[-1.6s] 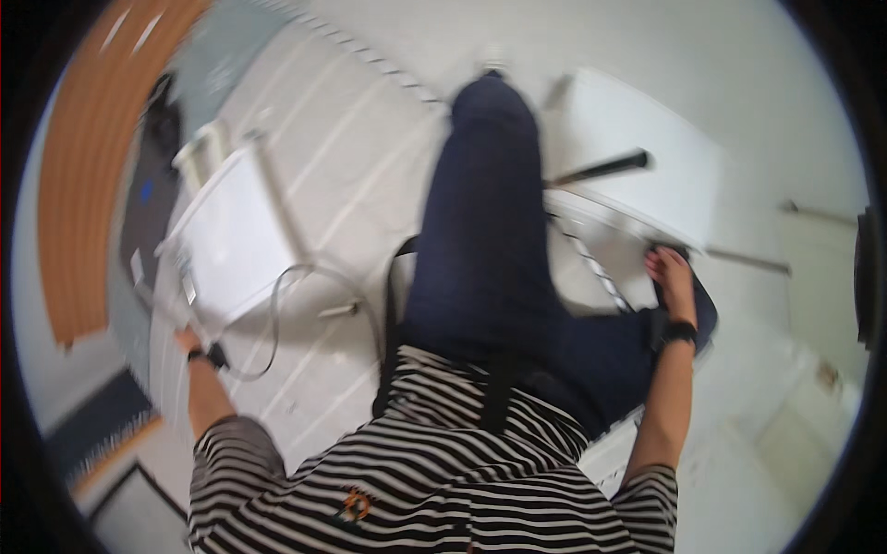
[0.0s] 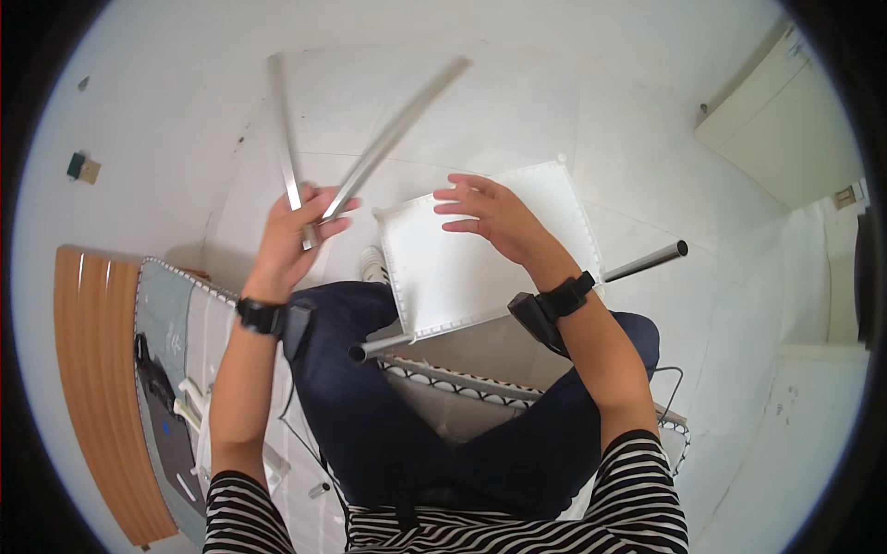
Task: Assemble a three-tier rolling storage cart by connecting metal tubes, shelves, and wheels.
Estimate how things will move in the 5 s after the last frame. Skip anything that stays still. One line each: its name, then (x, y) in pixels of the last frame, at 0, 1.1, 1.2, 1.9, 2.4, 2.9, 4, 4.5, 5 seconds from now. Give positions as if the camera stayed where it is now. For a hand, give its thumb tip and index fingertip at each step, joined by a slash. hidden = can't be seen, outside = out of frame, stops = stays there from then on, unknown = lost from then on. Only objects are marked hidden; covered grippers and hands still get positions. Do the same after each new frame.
long metal tube: (290, 152) (332, 152) (332, 150) (331, 152) (330, 156) (335, 163) (343, 177) (343, 179) (351, 183)
long metal tube: (391, 134) (587, 125) (586, 126) (569, 123) (559, 118) (563, 119) (570, 116) (575, 120) (578, 122)
left hand: (319, 197)/(320, 197) (362, 168)/(362, 164) (365, 170)/(363, 165) (358, 173)/(358, 170) (351, 174)/(351, 173) (358, 187)/(361, 185) (362, 195)/(365, 195) (364, 194)/(366, 195) (372, 192)/(374, 192)
right hand: (458, 189)/(447, 193) (595, 127)/(602, 123) (597, 126)/(604, 123) (600, 108)/(612, 106) (580, 107)/(591, 107) (583, 108)/(595, 107) (582, 109)/(594, 108) (580, 116)/(592, 115) (580, 108)/(596, 110)

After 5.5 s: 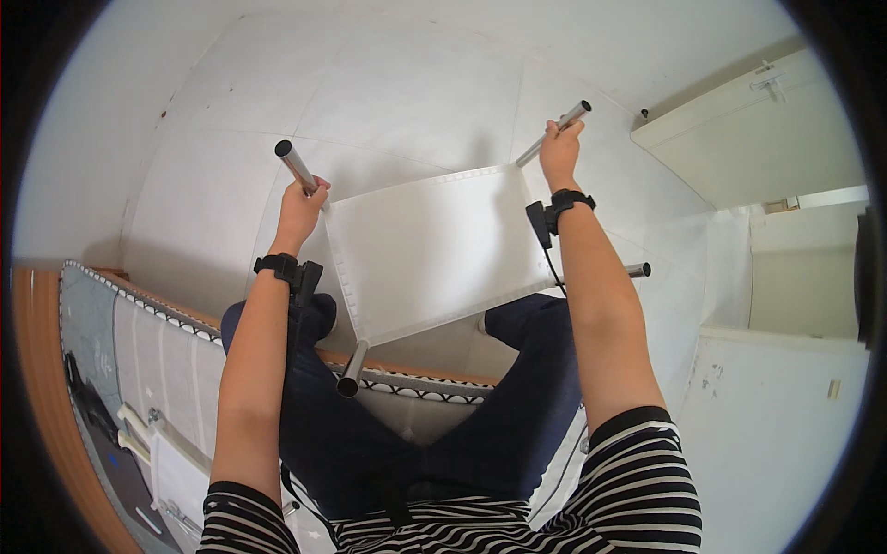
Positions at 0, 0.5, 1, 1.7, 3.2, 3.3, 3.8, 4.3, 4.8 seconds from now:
white cart frame with metal posts: (437, 249) (437, 249) (437, 249) (456, 265) (420, 247) (425, 245) (427, 251) (427, 262) (431, 277)
white plastic shelf tray: (180, 478) (180, 478) (180, 478) (180, 478) (189, 497) (186, 493) (184, 494) (177, 548) outside
left hand: (324, 189)/(324, 188) (329, 186)/(328, 186) (326, 180)/(323, 180) (344, 365)/(335, 334) (219, 467)/(189, 460) (213, 467)/(191, 460) (229, 516)/(205, 511) outside unknown
right hand: (551, 121)/(566, 121) (552, 125)/(568, 124) (514, 202)/(511, 203) (575, 257)/(579, 248) (545, 278)/(554, 260) (549, 278)/(559, 256) (559, 271)/(571, 249) stops

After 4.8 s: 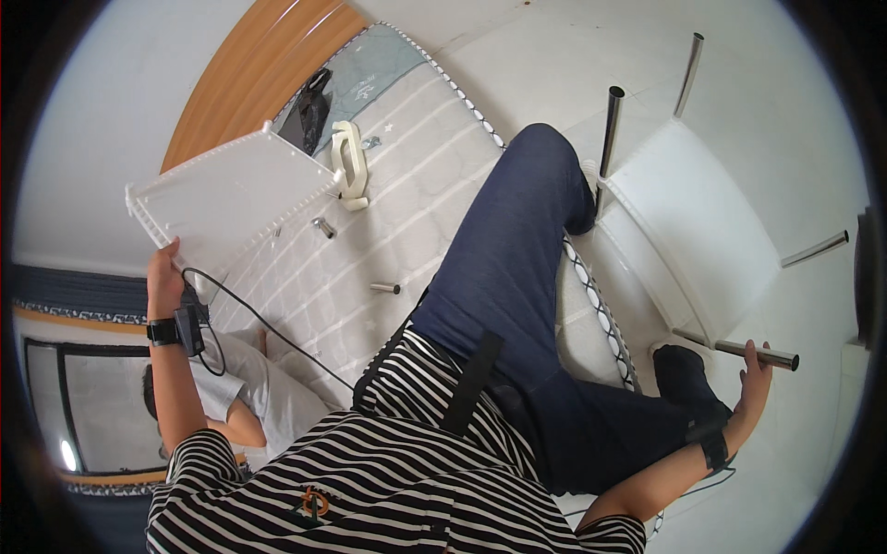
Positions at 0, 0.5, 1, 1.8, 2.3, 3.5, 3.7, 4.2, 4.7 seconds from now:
white plastic shelf tray: (233, 201) (232, 127) (447, 30) (730, 179) (800, 124) (753, 177) hidden (816, 170) (793, 155)
left hand: (175, 239)/(181, 236) (212, 175)/(202, 162) (320, 108)/(337, 94) (515, 122)/(556, 107) (575, 75)/(577, 55) (457, 91)/(470, 42) outside (622, 5)/outside (656, 47)/(670, 27)
right hand: (752, 343)/(764, 344) (744, 347)/(758, 340) (749, 414)/(783, 408) (786, 464)/(790, 435) unknown

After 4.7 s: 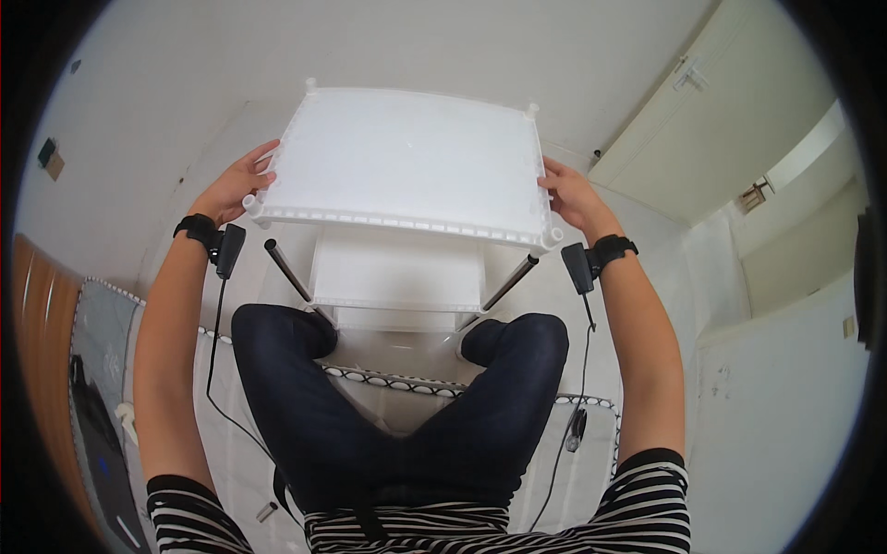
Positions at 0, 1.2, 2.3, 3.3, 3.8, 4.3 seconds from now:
white plastic shelf tray: (409, 159) (393, 177) (391, 175) (399, 166) (386, 181) (419, 188)
left hand: (277, 176)/(281, 145) (281, 187)/(290, 165) (297, 237)/(277, 206) (299, 239)/(281, 205) (290, 243)/(276, 219) (247, 242)/(237, 222)
right hand: (536, 180)/(531, 159) (538, 186)/(533, 168) (542, 193)/(540, 175) (557, 190)/(557, 168) (554, 190)/(550, 191) (535, 196)/(519, 191)

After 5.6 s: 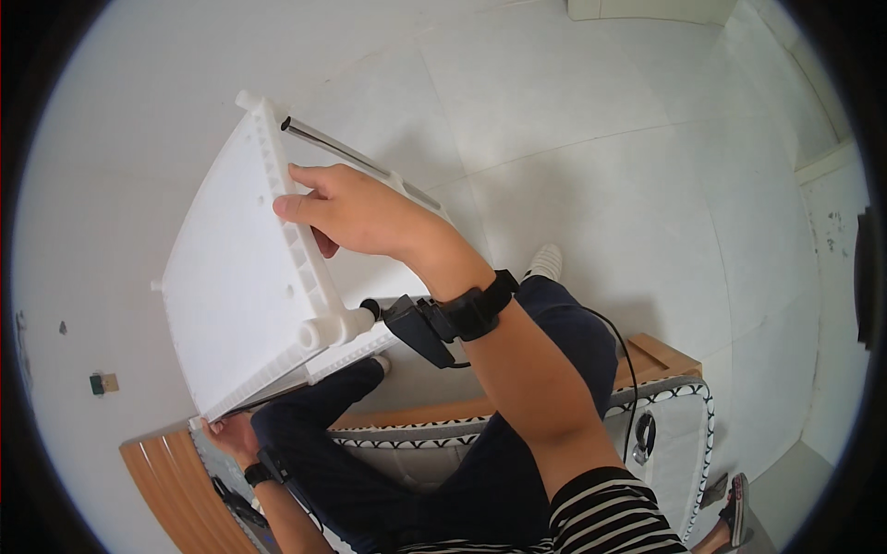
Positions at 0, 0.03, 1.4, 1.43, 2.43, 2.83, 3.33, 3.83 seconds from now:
long metal tube: (337, 148) (337, 148) (324, 121) (325, 121) hidden hidden hidden hidden
white plastic shelf tray: (238, 270) (238, 270) (259, 280) (258, 280) (269, 270) (253, 285) (223, 324) (230, 319)
left hand: (201, 414)/(212, 421) (201, 415)/(212, 421) (204, 416)/(197, 394) (205, 417)/(198, 395) (207, 402)/(207, 379) (210, 396)/(210, 374) (215, 386)/(208, 369) (217, 382)/(213, 366)
right hand: (287, 209)/(290, 208) (284, 207)/(286, 207) (311, 128)/(315, 113) (311, 129)/(316, 116) (393, 347)/(393, 293) (400, 309)/(402, 282) (366, 298)/(364, 259) (343, 266)/(341, 185)

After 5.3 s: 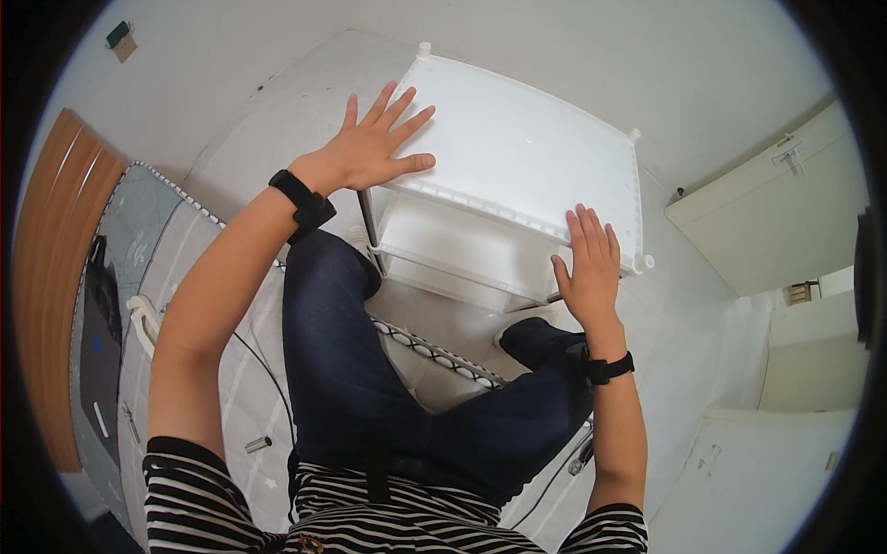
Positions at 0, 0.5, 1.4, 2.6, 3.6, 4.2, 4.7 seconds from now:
white plastic shelf tray: (513, 152) (517, 150) (507, 167) (499, 171) (502, 157) (511, 151) (526, 156)
left hand: (429, 166)/(425, 111) (415, 105)/(407, 82) (456, 42)/(459, 27) (416, 77)/(410, 63) (422, 67)/(429, 61) (360, 176)/(371, 164) (355, 148)/(367, 149)
right hand: (563, 257)/(576, 215) (566, 252)/(573, 219) (568, 271)/(572, 235) (625, 117)/(634, 111) (641, 240)/(635, 259) (662, 266)/(636, 254) (606, 283)/(607, 277)

